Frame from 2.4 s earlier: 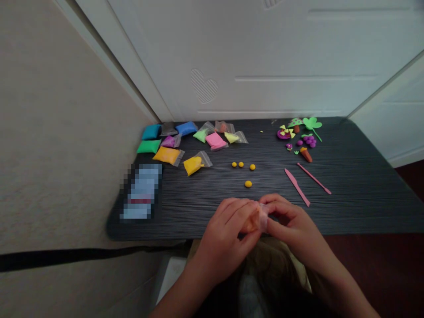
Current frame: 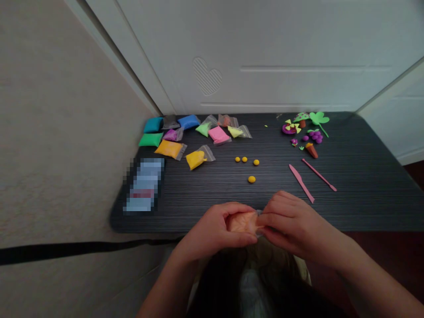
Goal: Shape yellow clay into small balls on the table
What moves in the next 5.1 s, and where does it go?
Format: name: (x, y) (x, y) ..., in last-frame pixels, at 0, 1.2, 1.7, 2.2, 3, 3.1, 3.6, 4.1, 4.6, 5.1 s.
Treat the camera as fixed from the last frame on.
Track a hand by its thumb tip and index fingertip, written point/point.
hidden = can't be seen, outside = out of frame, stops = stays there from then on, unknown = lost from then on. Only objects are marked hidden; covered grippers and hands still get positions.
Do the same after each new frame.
bag of peach clay: (243, 223) (227, 196) (209, 172) hidden (208, 165) (207, 164) (204, 167) stops
peach clay piece: hidden (295, 198) (275, 192) hidden hidden hidden (283, 195) (272, 196) hidden hidden
left hand: (256, 243)/(257, 215) (234, 204)/(229, 183) (215, 176)/(210, 163) unknown
right hand: (265, 232)/(257, 229) (300, 196)/(297, 202) (279, 189)/(273, 184) (282, 189)/(278, 183) (278, 192)/(278, 193) (280, 191)/(280, 195) (280, 196)/(282, 191) (272, 199)/(271, 195) (263, 203)/(260, 200) (265, 218)/(260, 197)

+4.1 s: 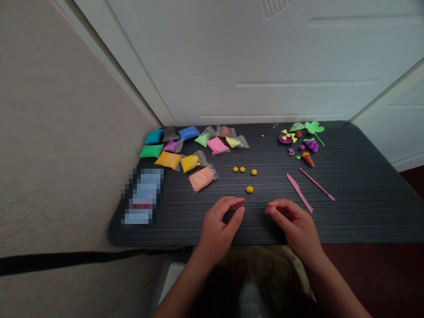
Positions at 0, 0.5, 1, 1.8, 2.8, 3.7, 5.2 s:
peach clay piece: (270, 207) hidden hidden hidden (261, 209) (262, 207) (268, 194)
left hand: (241, 210)/(246, 201) (237, 206)/(243, 202) (221, 203)/(224, 198) (231, 209)/(234, 211) (231, 210)/(234, 212) (232, 211)/(235, 213) (230, 207)/(233, 211)
right hand: (270, 211)/(269, 206) (261, 215)/(258, 212) (264, 229)/(259, 208) (265, 239)/(261, 207) (268, 234)/(260, 205) (266, 231)/(260, 201) (271, 220)/(266, 195)

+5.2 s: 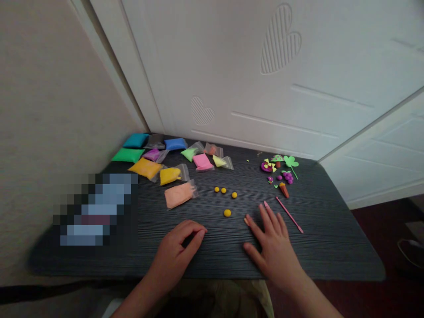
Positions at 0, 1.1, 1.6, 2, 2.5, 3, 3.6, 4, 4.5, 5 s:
peach clay piece: (246, 221) hidden hidden (248, 219) (248, 215) (247, 212) (257, 207) (264, 204) stops
right hand: (245, 251)/(244, 222) (241, 252)/(240, 224) (241, 253)/(241, 224) (244, 246)/(245, 221) (244, 242)/(246, 216) (243, 239)/(245, 212) (243, 238)/(244, 210) (241, 241)/(242, 212) (275, 225)/(276, 219) (265, 208)/(269, 212)

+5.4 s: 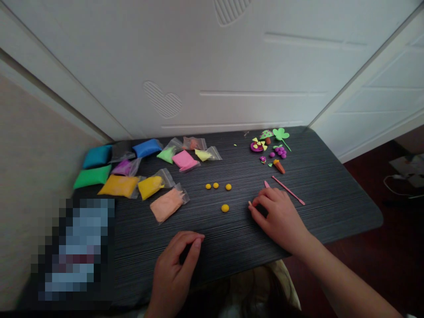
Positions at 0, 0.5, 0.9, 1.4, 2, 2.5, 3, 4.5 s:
peach clay piece: (250, 203) (243, 212) (244, 211) (245, 209) (247, 208) (243, 239) stops
left hand: (200, 243)/(203, 240) (199, 243)/(204, 240) (200, 243)/(205, 241) (200, 243)/(205, 241) (200, 242)/(205, 240) (248, 242)/(254, 246) (248, 244)/(250, 240) (240, 245)/(241, 243)
right hand: (253, 206)/(254, 207) (250, 215)/(247, 206) (253, 235)/(244, 213) (251, 235)/(243, 210) (252, 212)/(253, 208) (255, 246)/(249, 240) (255, 248)/(246, 242) (251, 249)/(245, 242)

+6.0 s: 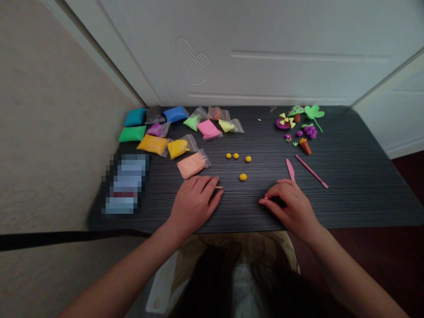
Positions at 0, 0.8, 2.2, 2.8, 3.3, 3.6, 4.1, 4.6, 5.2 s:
tiny peach clay bit: (266, 198) (261, 195) hidden hidden hidden (262, 188) (262, 188) (262, 188) (266, 186)
right hand: (264, 201)/(267, 200) (264, 210)/(263, 194) (266, 221)/(261, 197) (267, 219)/(262, 195) (266, 217)/(261, 194) (266, 213)/(263, 190) (266, 213)/(262, 190) (266, 212)/(263, 189) (283, 195)/(281, 192)

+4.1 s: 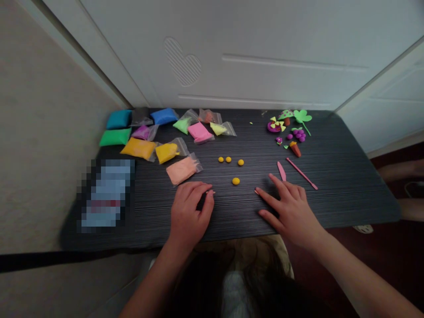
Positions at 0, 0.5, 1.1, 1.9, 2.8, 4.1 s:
right hand: (260, 218)/(256, 194) (260, 217)/(256, 193) (276, 199)/(275, 195) (263, 209)/(261, 188) (261, 215)/(258, 191) (266, 196)/(267, 191)

